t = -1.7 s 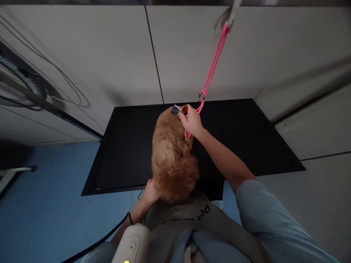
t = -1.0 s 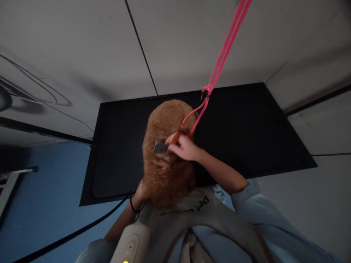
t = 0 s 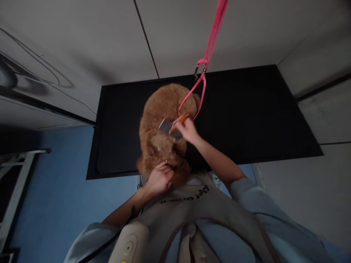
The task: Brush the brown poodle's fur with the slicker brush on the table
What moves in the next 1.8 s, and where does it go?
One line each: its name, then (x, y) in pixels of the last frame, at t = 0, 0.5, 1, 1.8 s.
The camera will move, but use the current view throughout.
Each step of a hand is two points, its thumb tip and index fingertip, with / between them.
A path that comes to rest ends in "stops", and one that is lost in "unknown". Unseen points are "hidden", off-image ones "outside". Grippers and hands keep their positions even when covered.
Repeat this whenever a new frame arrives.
slicker brush with orange wooden handle: (173, 126) (159, 155) (166, 137) (182, 117)
left hand: (170, 179)/(171, 180) (162, 185)/(162, 189) (160, 186)/(160, 187) (159, 141)/(151, 132)
right hand: (177, 126)/(176, 126) (164, 137)/(166, 136) (167, 137)/(168, 136) (179, 119)/(179, 120)

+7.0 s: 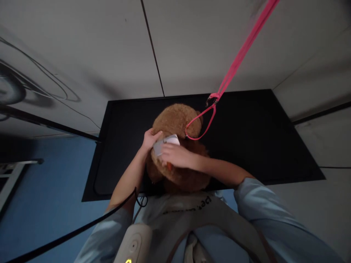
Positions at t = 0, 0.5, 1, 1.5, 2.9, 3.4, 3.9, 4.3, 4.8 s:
slicker brush with orange wooden handle: (167, 149) (168, 167) (169, 192) (164, 147) (170, 127) (170, 163) (171, 209) (227, 162) (163, 180)
left hand: (162, 133)/(160, 133) (157, 129)/(152, 136) (152, 120)/(149, 128) (154, 121)/(151, 128) (163, 117)/(158, 122) unknown
right hand: (163, 175)/(167, 176) (168, 185)/(172, 181) (170, 193)/(172, 190) (157, 173)/(163, 170) (159, 149)/(161, 152) unknown

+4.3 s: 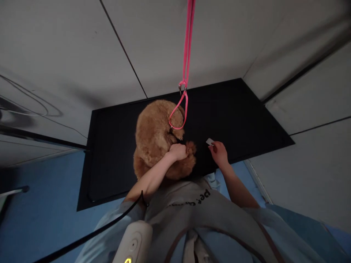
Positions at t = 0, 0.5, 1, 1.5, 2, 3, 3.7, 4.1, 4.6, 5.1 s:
slicker brush with orange wooden handle: (212, 144) (153, 167) (159, 192) (173, 197) (153, 181) (175, 167) (169, 173) (168, 178) (176, 163) (166, 173)
left hand: (192, 153)/(185, 154) (167, 196)/(163, 202) (155, 211)/(158, 208) (159, 211)/(162, 210) (157, 214)/(160, 213) (149, 188)/(145, 191) (148, 185)/(143, 190) (147, 182)/(144, 185) unknown
right hand: (210, 145)/(210, 144) (156, 173)/(151, 170) (161, 196)/(156, 197) (172, 202)/(174, 198) (149, 168)/(155, 169) (170, 166)/(172, 167) (172, 167)/(174, 167) (174, 166)/(176, 167) (169, 165)/(172, 166) (169, 163)/(172, 166)

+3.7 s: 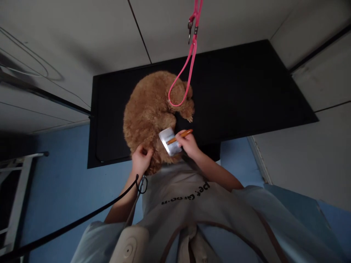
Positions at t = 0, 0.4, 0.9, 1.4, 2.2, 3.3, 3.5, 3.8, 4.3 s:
slicker brush with orange wooden handle: (174, 140) (172, 145) (181, 128) (171, 138) (173, 138) (173, 132) (180, 127) (183, 115) (173, 136)
right hand: (177, 133)/(179, 135) (179, 133)/(181, 135) (174, 129)/(176, 132) (174, 128)/(177, 132) (176, 131)/(177, 134) (174, 130)/(174, 129) (179, 121)/(180, 122) (178, 119)/(180, 120) (173, 126)/(174, 126)

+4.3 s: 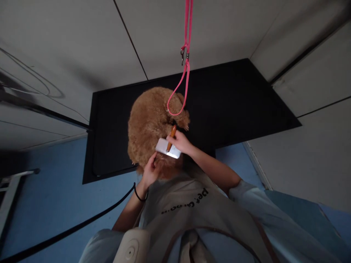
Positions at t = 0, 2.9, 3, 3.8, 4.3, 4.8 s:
slicker brush with orange wooden handle: (169, 145) (186, 127) (176, 138) (176, 142) (183, 133) (189, 125)
left hand: (162, 164)/(158, 154) (166, 136)/(167, 136) (166, 136)/(166, 137) (168, 138)/(170, 136) (167, 137)/(169, 136) (166, 138)/(165, 136)
right hand: (169, 136)/(171, 136) (186, 133)/(188, 132) (184, 135)/(184, 133) (188, 133)/(189, 132) stops

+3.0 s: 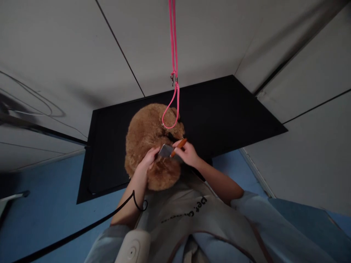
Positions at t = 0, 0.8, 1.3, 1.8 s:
slicker brush with orange wooden handle: (171, 150) (170, 153) (176, 144) (182, 136)

